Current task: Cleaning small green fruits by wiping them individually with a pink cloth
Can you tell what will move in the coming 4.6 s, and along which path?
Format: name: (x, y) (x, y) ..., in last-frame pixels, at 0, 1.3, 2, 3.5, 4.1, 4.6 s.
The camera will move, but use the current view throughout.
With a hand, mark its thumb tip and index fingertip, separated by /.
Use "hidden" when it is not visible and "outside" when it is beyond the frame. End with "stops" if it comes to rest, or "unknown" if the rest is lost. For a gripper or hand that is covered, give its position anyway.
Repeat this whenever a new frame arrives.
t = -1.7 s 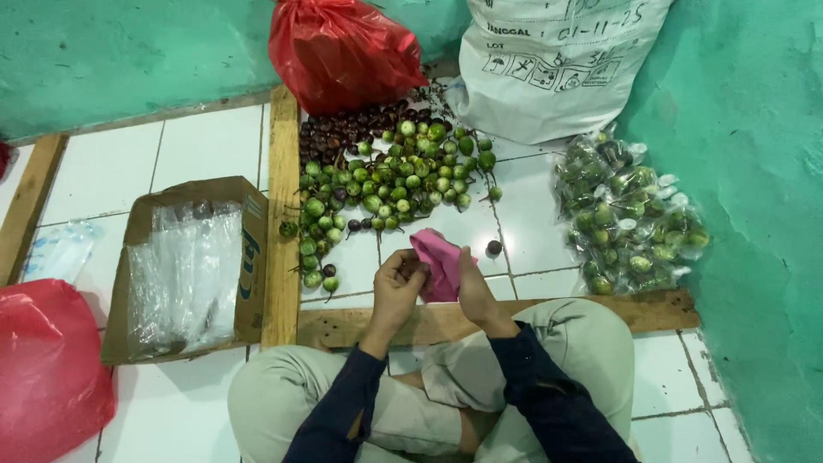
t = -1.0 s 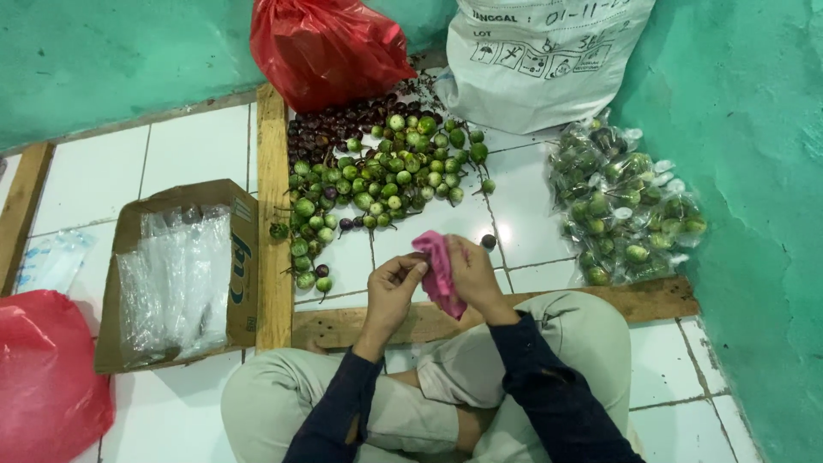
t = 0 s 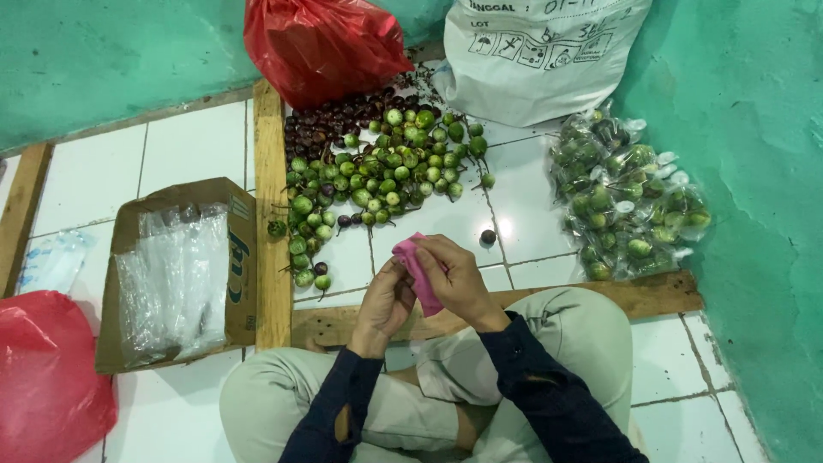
pink cloth: (417, 269) (425, 260) (422, 265) (405, 269) (398, 264) (427, 267)
left hand: (407, 263)/(407, 260) (411, 253)/(411, 238) (416, 257)/(408, 239) (397, 260)/(405, 266) (390, 258)/(398, 260) (416, 269)/(393, 241)
right hand: (417, 246)/(401, 245) (428, 238)/(416, 242) (422, 245)/(413, 240) (410, 259)/(401, 253) (391, 273)/(392, 249) (431, 243)/(423, 260)

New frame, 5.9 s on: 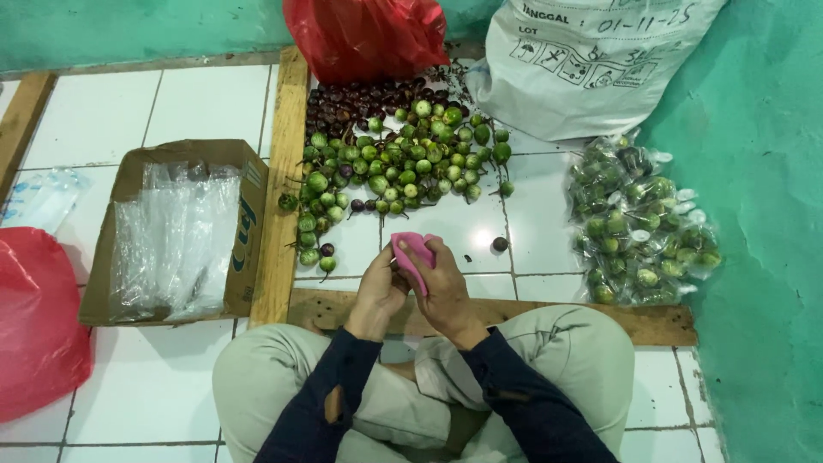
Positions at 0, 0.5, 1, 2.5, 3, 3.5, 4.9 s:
pink cloth: (411, 257) (438, 266) (447, 263) (410, 275) (440, 291) (437, 290) (450, 284)
greenish-purple round fruit: hidden (396, 236) (425, 256) (404, 245) (426, 279) (419, 276) (425, 286)
left hand: (397, 242)/(403, 251) (383, 225)/(394, 232) (439, 258)/(432, 237) (397, 246)/(398, 241) (443, 281)/(445, 267) (441, 276)/(433, 259) (442, 297)/(426, 271)
right hand: (402, 271)/(398, 240) (456, 246)/(436, 249) (450, 242)/(445, 250) (405, 288)/(392, 267) (437, 275)/(434, 257) (442, 273)/(427, 270) (439, 260)/(437, 270)

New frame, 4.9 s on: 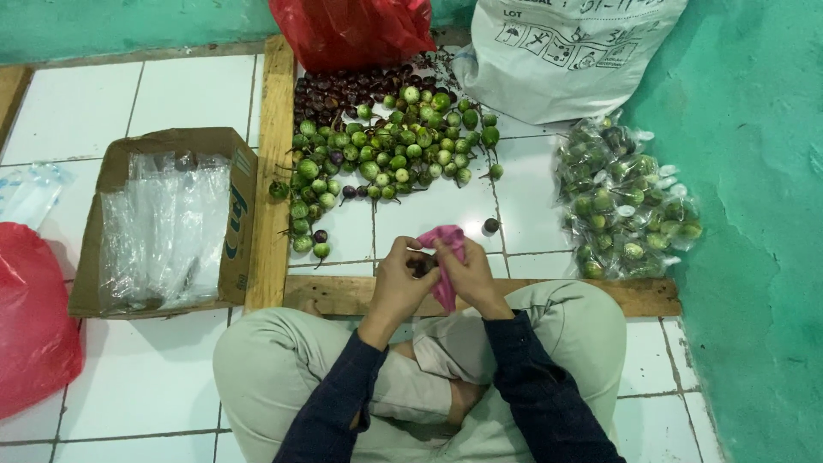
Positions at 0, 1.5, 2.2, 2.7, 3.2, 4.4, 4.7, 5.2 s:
pink cloth: (445, 260) (483, 243) (550, 225) (562, 221) (562, 217) (437, 254) (447, 237) (430, 250)
greenish-purple round fruit: (420, 264) hidden hidden (413, 288) (413, 288) (413, 288) (413, 288) hidden
small purple round fruit: (490, 226) (490, 226) (490, 226) (490, 226) hidden hidden (421, 234) hidden
left hand: (437, 272)/(421, 248) (420, 286)/(401, 285) (429, 268)/(400, 262) (489, 243)/(480, 223) (494, 236)/(491, 227) (419, 243)/(421, 244) (411, 227)/(418, 227) (420, 235)/(421, 232)
right hand: (433, 236)/(432, 246) (517, 215)/(495, 219) (601, 211)/(573, 202) (613, 208)/(588, 199) (610, 203)/(587, 197) (437, 239)/(431, 232) (458, 217)/(442, 223) (435, 226)/(432, 234)

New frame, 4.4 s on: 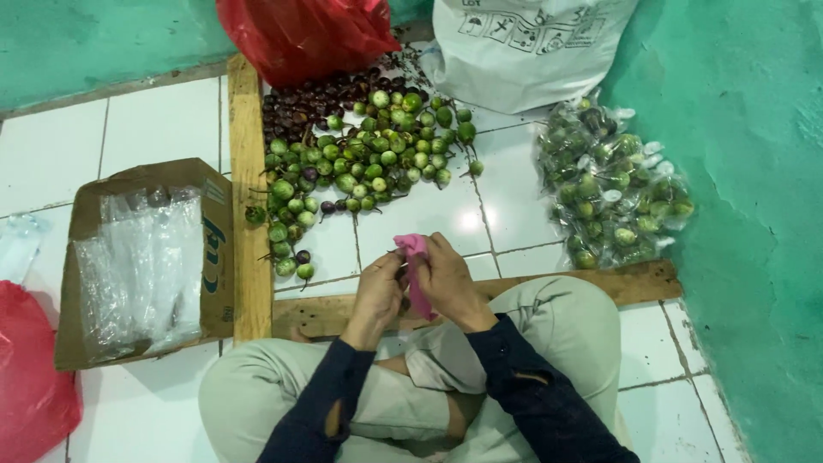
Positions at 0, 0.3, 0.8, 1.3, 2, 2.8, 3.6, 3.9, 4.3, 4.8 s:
pink cloth: (417, 270) (425, 253) (409, 267) (408, 265) (407, 266) (406, 261) (411, 268) (415, 264) (405, 260) (408, 261)
left hand: (404, 255)/(406, 255) (391, 242)/(399, 240) (402, 248)/(403, 245) (402, 245)/(402, 249) (398, 243)/(397, 248) (400, 243)/(401, 243) (409, 247)/(409, 242) (411, 250)/(410, 242) (403, 247)/(401, 238) (405, 255)/(387, 233)
right hand: (415, 255)/(409, 248) (433, 231)/(418, 239) (411, 242)/(409, 250) (403, 245)/(399, 249) (395, 254)/(393, 233) (406, 245)/(394, 225) (406, 244)/(403, 242) (418, 246)/(411, 245) (403, 249)/(398, 241) (405, 249)/(402, 251)

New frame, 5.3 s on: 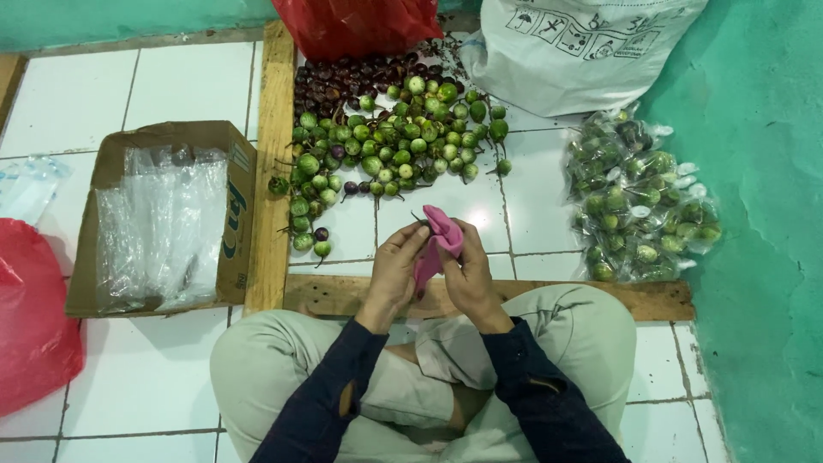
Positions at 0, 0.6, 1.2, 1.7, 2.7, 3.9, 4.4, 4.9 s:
pink cloth: (436, 246) (430, 260) (443, 253) (442, 257) (438, 260) (451, 260) (438, 253) (441, 244)
small purple round fruit: hidden (398, 214) hidden hidden hidden (436, 241) hidden hidden
left hand: (425, 231)/(423, 223) (387, 216)/(397, 208) (434, 243)/(430, 227) (438, 241)/(434, 226) (431, 234)/(434, 238) (444, 244)/(445, 234) (445, 248)/(445, 239) (428, 243)/(432, 239)
right hand: (443, 240)/(435, 226) (433, 243)/(419, 234) (447, 233)/(443, 236) (440, 238)/(436, 233) (441, 240)/(430, 243) (450, 231)/(429, 221) (440, 240)/(428, 220) (444, 248)/(439, 217)

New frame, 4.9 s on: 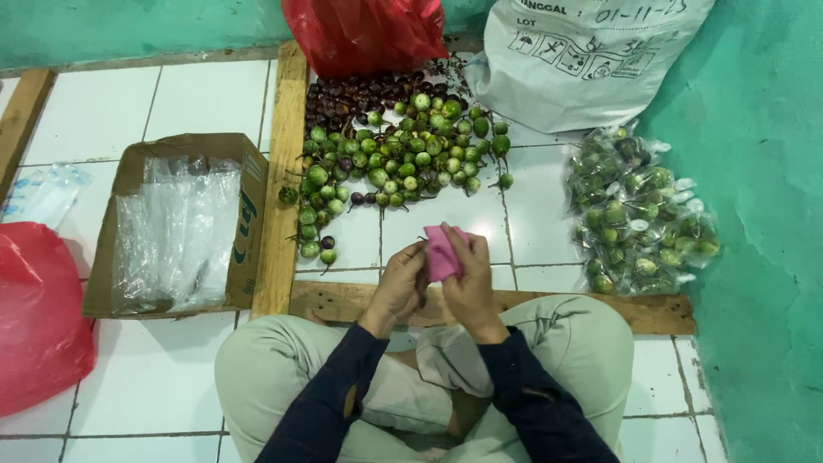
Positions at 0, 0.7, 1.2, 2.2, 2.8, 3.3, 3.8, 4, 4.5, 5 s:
pink cloth: (442, 252) (430, 259) (472, 267) (467, 261) (419, 233) (425, 233) (445, 230) (441, 236) stops
small purple round fruit: (327, 242) (327, 242) (327, 242) (327, 242) (357, 232) (386, 223) (421, 222) (426, 219) (428, 225) hidden
left hand: (430, 252)/(434, 247) (409, 238)/(413, 239) (388, 291)/(382, 287) (394, 292)/(380, 286) (339, 243)/(335, 241) (389, 225)/(387, 214) (420, 228)/(415, 215) (427, 233)/(423, 213) (430, 235)/(426, 218) (426, 228)/(422, 210)
right hand: (446, 256)/(441, 226) (430, 270)/(423, 242) (485, 237)/(479, 224) (482, 240)/(472, 237) (432, 206)/(424, 205) (426, 206)/(419, 204) (455, 203)/(436, 221) (440, 219)/(426, 237) (443, 222)/(435, 231) (431, 219)/(426, 211)

